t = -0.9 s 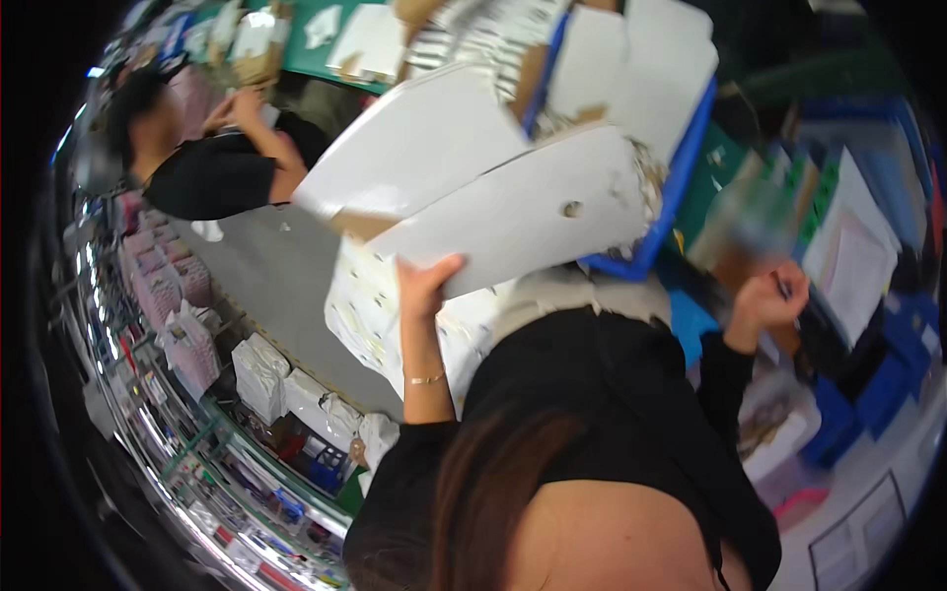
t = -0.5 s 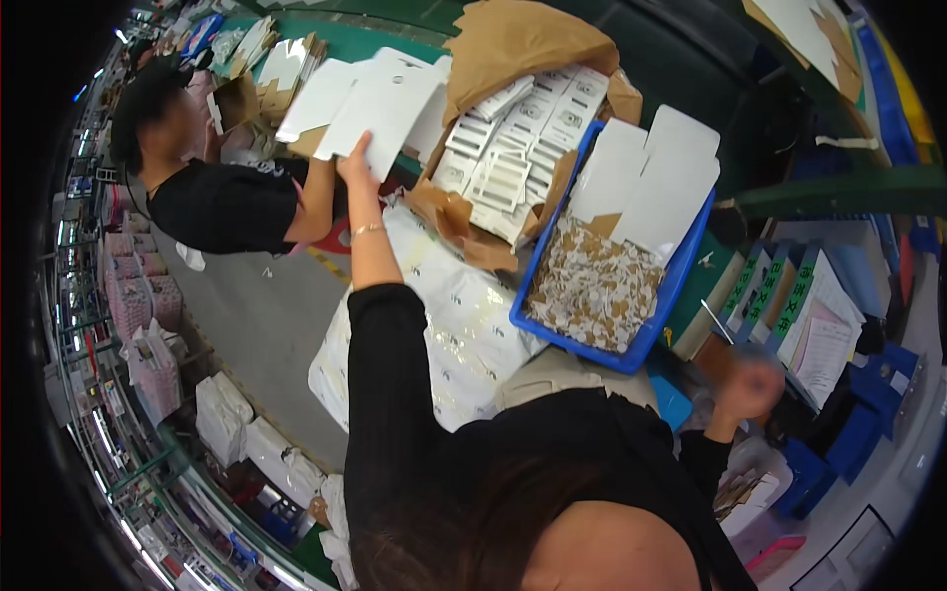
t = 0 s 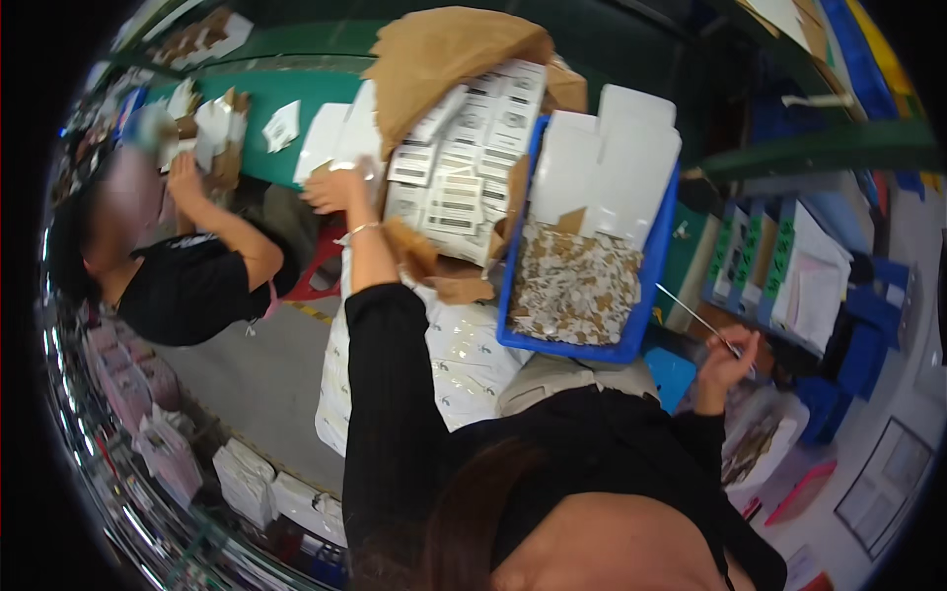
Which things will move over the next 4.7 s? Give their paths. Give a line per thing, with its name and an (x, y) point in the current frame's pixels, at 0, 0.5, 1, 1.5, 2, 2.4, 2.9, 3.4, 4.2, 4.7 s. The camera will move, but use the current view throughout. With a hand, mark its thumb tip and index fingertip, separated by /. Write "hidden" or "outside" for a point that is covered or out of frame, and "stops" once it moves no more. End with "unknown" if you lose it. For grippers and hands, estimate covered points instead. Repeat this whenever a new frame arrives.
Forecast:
stack of white cardboard box blanks: (337, 136) (358, 139) stops
stack of white cardboard box blanks: (604, 167) (604, 167) (612, 180) (611, 174) (636, 232) (623, 252) (613, 209) (590, 252) (562, 309) (557, 308)
blue-handled screwdriver: (707, 325) (713, 323) (726, 338) (723, 335) (724, 287) (685, 274) (700, 238) (648, 344) (682, 345) (653, 340)
left hand: (363, 145)/(322, 174) (590, 188)/(566, 158) (579, 199)/(554, 165) (584, 194)/(557, 159) (583, 249)/(570, 221) (571, 247)/(570, 240) (481, 172)/(552, 166) (592, 327)/(573, 304) (546, 349)/(532, 336) (546, 351)/(532, 339)
right hand: (759, 341)/(734, 346) (734, 313)/(712, 325) (740, 323)/(717, 332) (740, 326)/(719, 334) (719, 272)/(726, 254) (666, 265)/(667, 247) (695, 233)/(692, 225) (680, 282)/(662, 288) (698, 334)/(682, 343) (656, 330)/(654, 341)

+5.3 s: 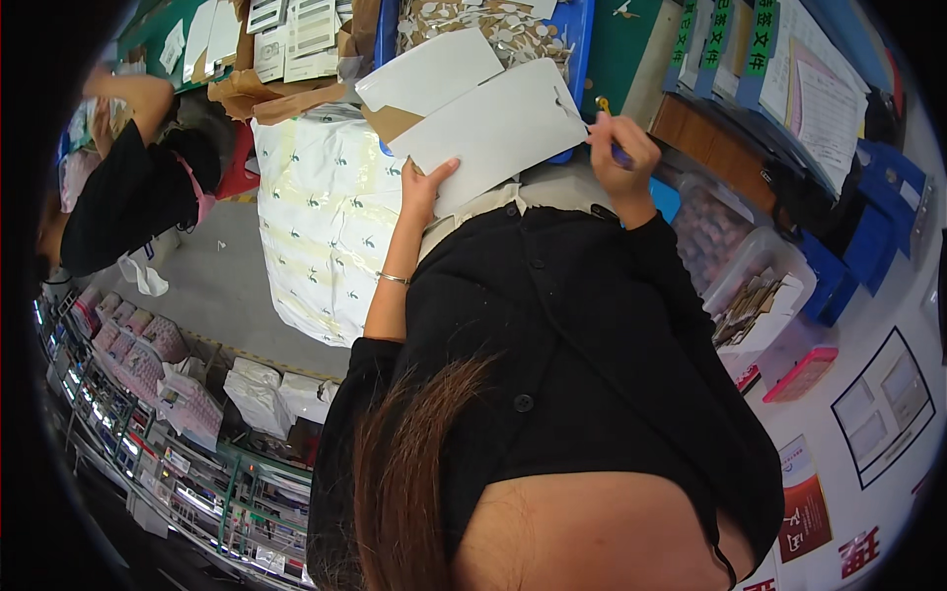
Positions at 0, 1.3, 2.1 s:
stack of white cardboard box blanks: (469, 115) (476, 122) (439, 116)
blue-handled screwdriver: (607, 143) (668, 110) (616, 54)
left hand: (454, 164)/(438, 155) (421, 207)/(402, 169) (401, 209)/(383, 173)
right hand: (593, 120)/(593, 136) (645, 107)/(609, 93) (593, 46)/(590, 47)

